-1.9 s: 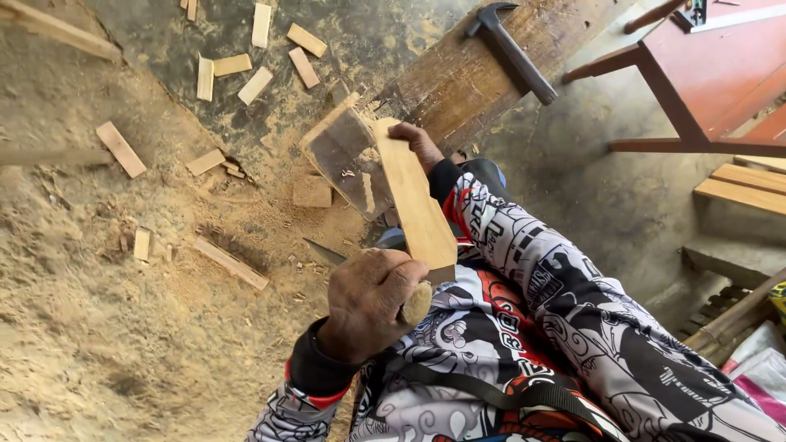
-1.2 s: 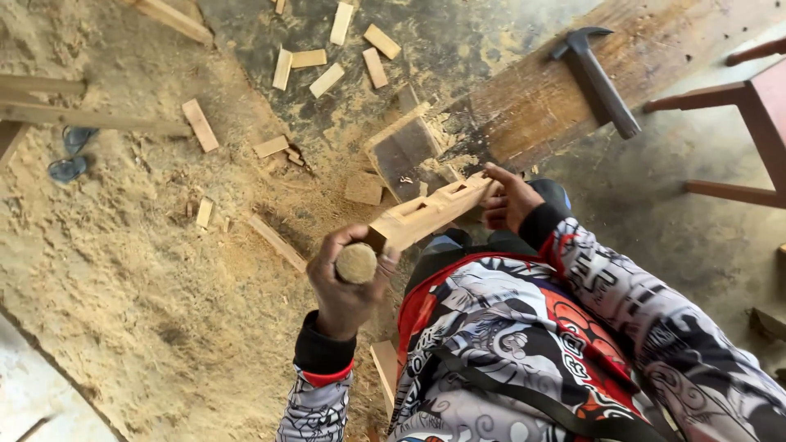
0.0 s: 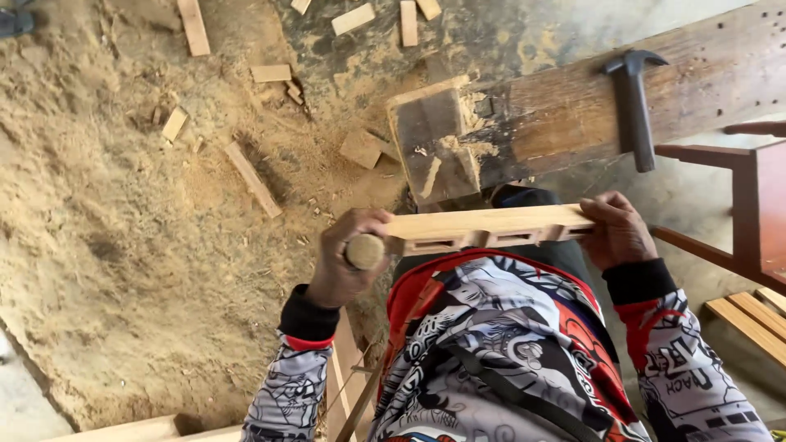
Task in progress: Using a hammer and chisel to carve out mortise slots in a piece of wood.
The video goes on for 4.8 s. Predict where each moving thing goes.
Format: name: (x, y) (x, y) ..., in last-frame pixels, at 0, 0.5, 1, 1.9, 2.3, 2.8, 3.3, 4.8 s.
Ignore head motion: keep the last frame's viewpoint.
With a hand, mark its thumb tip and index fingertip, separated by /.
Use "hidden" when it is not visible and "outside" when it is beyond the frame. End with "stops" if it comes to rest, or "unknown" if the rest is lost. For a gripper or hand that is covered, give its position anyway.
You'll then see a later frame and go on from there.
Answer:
wooden rail with three mortise slots: (489, 228) (498, 232) (492, 222) (523, 135) (521, 130) (526, 126) (540, 100) (540, 100)
claw hammer: (637, 108) (637, 108) (637, 108) (637, 108) (637, 108) (637, 108) (624, 82) (720, 214)
wooden-handled chisel: (362, 252) (375, 264) (398, 211) (441, 332) (446, 331) (451, 327) (448, 275) (417, 219)
left hand: (395, 251)/(383, 233) (395, 255)/(390, 240) (427, 225)/(414, 205) (456, 330)/(448, 319) (458, 329)/(452, 318) (463, 327)/(457, 314) (467, 277)/(452, 269) (446, 226)/(437, 213)
right hand: (591, 200)/(594, 203) (613, 213)/(630, 207) (513, 252)/(518, 230) (515, 148)/(515, 133) (517, 136)/(513, 127) (521, 133)/(521, 125) (611, 123)/(623, 96) (645, 272)/(655, 274)

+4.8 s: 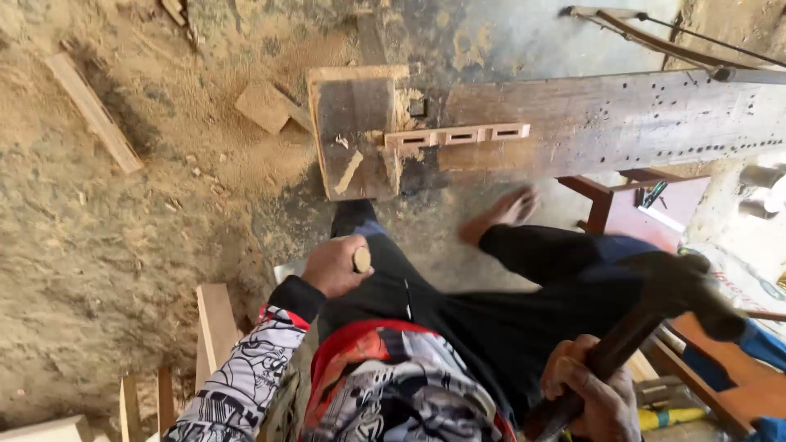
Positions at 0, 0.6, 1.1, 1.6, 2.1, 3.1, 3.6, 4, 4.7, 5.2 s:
claw hammer: (629, 334) (583, 228) (568, 222) (557, 217) (513, 224) (497, 211) (511, 212) (506, 202) (489, 212) (495, 211)
wooden-handled chisel: (338, 263) (470, 167) (463, 153) (463, 151) (461, 142) (456, 137) (462, 138) (454, 132) stops
left hand: (371, 273)/(361, 255) (506, 186)/(506, 178) (500, 171)/(499, 160) (495, 173)/(496, 162) (495, 160)/(494, 150) (493, 155)/(491, 146) stops
right hand: (562, 369)/(568, 368) (535, 245)/(539, 253) (525, 229)/(521, 240) (508, 231)/(517, 231) (523, 225)/(498, 238) (506, 212)/(479, 225) (523, 212)/(489, 223) (516, 204)/(485, 221) (496, 211)/(470, 230) (504, 213)/(478, 226)

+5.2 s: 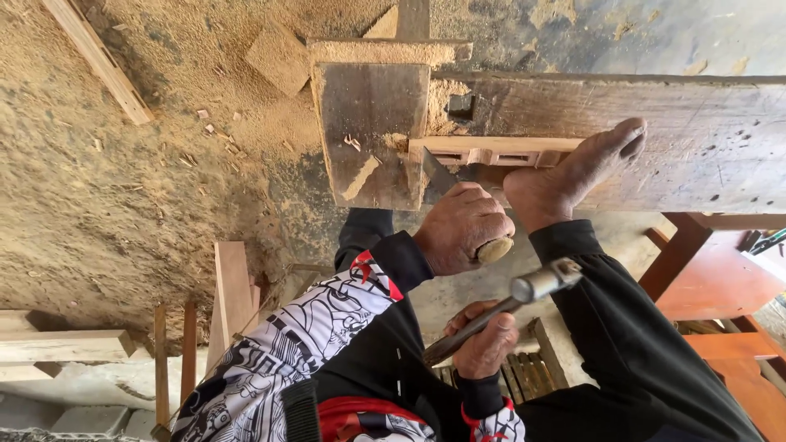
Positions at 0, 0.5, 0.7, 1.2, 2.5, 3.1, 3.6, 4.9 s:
claw hammer: (501, 311) (485, 293) (503, 313) (489, 302) (488, 293) (495, 301) (488, 290) (497, 293)
wooden-handled chisel: (461, 205) (453, 201) (457, 203) (457, 202) (455, 200) (453, 200) (448, 197) (444, 189)
left hand: (507, 246)/(506, 235) (503, 242)/(500, 230) (505, 239)/(500, 229) (500, 245)/(499, 231) (507, 238)/(505, 225) (506, 227)/(502, 216) (499, 221)/(498, 211) (494, 215)/(490, 208)
right hand: (512, 322)/(478, 312) (496, 301)/(462, 307) (514, 323)/(479, 313) (494, 309)/(462, 310) (497, 295)/(462, 302) (504, 299)/(467, 302) (497, 288)/(460, 298) (516, 296)/(477, 294)

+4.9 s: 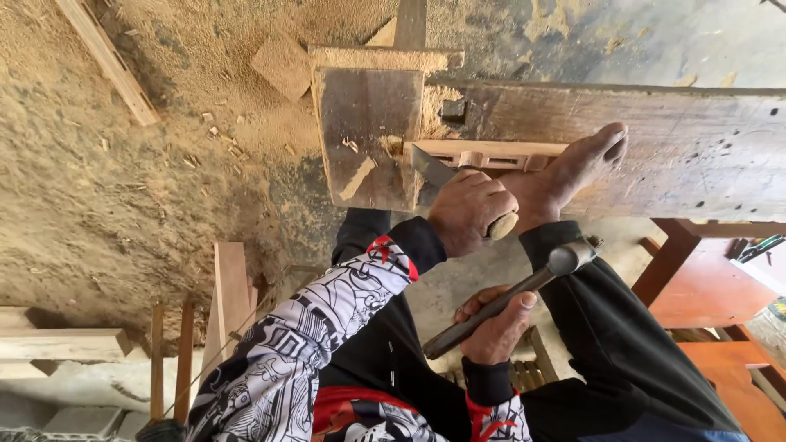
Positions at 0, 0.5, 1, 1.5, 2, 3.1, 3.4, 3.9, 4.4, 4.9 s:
claw hammer: (513, 296) (517, 291) (502, 285) (494, 270) (491, 266) (509, 278) (488, 258) (489, 256) (493, 264) (486, 275)
wooden-handled chisel: (459, 189) (464, 186) (464, 186) (462, 182) (461, 183) (456, 184) (459, 174) (458, 166) (453, 169) (455, 173)
left hand: (511, 216)/(508, 209) (513, 220)/(510, 212) (515, 219)/(513, 210) (514, 216)/(514, 202) (503, 220)/(511, 204) (513, 202)/(507, 195) (510, 202)/(504, 193) (513, 197)/(506, 193) stops
right hand: (534, 300)/(493, 296) (532, 301)/(496, 295) (510, 287)/(473, 290) (507, 272)/(470, 286) (508, 278)/(472, 287) (522, 272)/(478, 282) (527, 273)/(484, 278) (516, 257)/(475, 275) (512, 251)/(469, 277) (511, 259)/(464, 278)

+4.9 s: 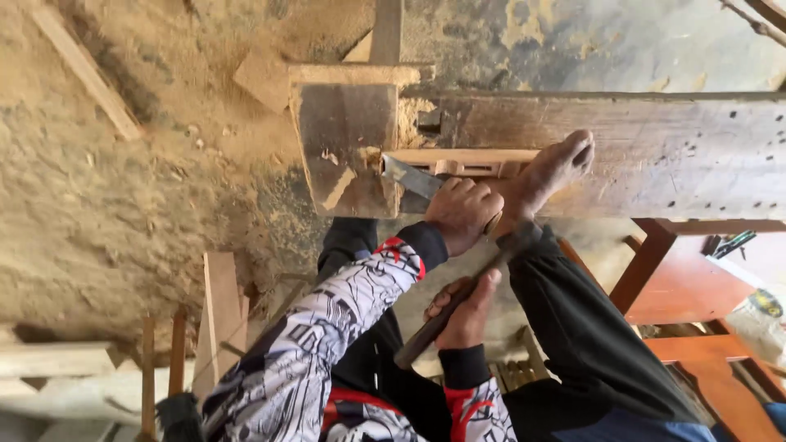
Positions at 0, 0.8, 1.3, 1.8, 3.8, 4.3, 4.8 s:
wooden rail with three mortise slots: (474, 162) (474, 162) (474, 162) (474, 162) (474, 162) (474, 162) (532, 184)
claw hammer: (475, 285) (476, 273) (459, 273) (466, 281) (592, 244) (654, 100) (657, 186)
wooden-handled chisel: (442, 192) (438, 187) (437, 192) (438, 193) (240, 344) hidden hidden
left hand: (493, 210)/(490, 204) (487, 214)/(480, 209) (484, 220)/(481, 211) (482, 220)/(482, 209) (258, 342)/(251, 338) unknown
right hand: (498, 269)/(455, 289) (498, 270)/(459, 281) (478, 271)/(442, 285) (487, 276)/(448, 288) (561, 226)/(558, 233) (606, 107)/(626, 113) (538, 150)/(538, 132)

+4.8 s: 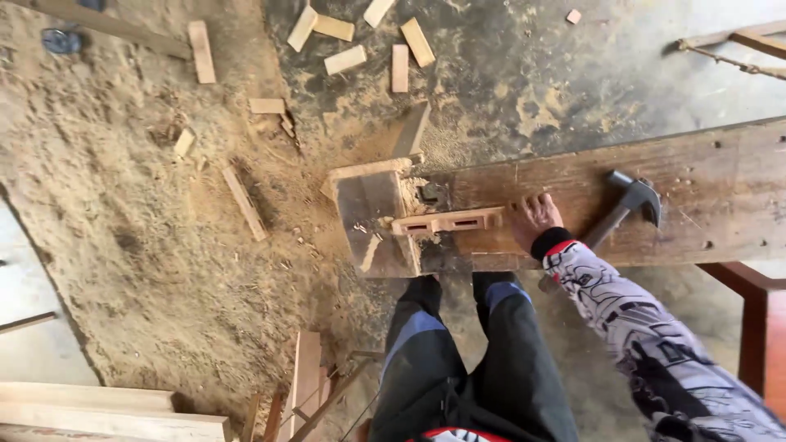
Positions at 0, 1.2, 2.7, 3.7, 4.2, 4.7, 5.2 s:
wooden rail with three mortise slots: (464, 220) outside (744, 411) outside outside outside (587, 436)
wooden-handled chisel: hidden (293, 335) (334, 346) (340, 340) (339, 344) (346, 346) outside
left hand: (387, 433)/(387, 422) (304, 346)/(302, 340) (351, 352)/(340, 346) (352, 349)/(344, 341) (352, 355)/(343, 346) (361, 359)/(349, 349) outside
right hand: (515, 220)/(513, 208) outside/(504, 440) (696, 398)/(671, 385) outside outside outside (601, 423)/(555, 413)

